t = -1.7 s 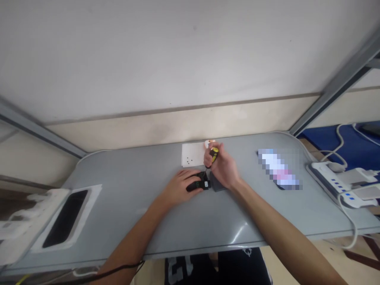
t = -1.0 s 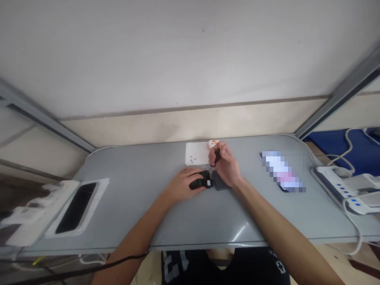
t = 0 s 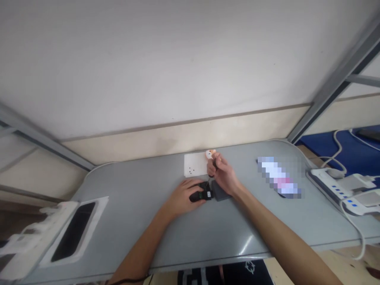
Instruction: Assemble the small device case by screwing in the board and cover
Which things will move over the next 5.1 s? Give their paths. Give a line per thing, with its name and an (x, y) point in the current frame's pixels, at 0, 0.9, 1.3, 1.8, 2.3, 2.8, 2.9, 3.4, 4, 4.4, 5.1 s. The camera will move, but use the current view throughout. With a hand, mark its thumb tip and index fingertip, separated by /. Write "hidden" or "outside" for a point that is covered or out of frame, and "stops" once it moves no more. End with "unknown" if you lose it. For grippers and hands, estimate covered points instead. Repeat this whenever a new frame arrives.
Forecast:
black and yellow screwdriver: (214, 167) (213, 168) (212, 167) (212, 168) (211, 170) (213, 175) (212, 175) (216, 174) (211, 173) (210, 170) (215, 171)
right hand: (216, 157)/(215, 161) (219, 155)/(215, 160) (215, 157)/(212, 161) (216, 156)/(212, 162) (216, 158)/(213, 163) (217, 159)/(216, 167) (219, 160)/(216, 167) (222, 162)/(219, 167) (217, 159)/(211, 162) (218, 154)/(211, 160) (228, 154)/(218, 161)

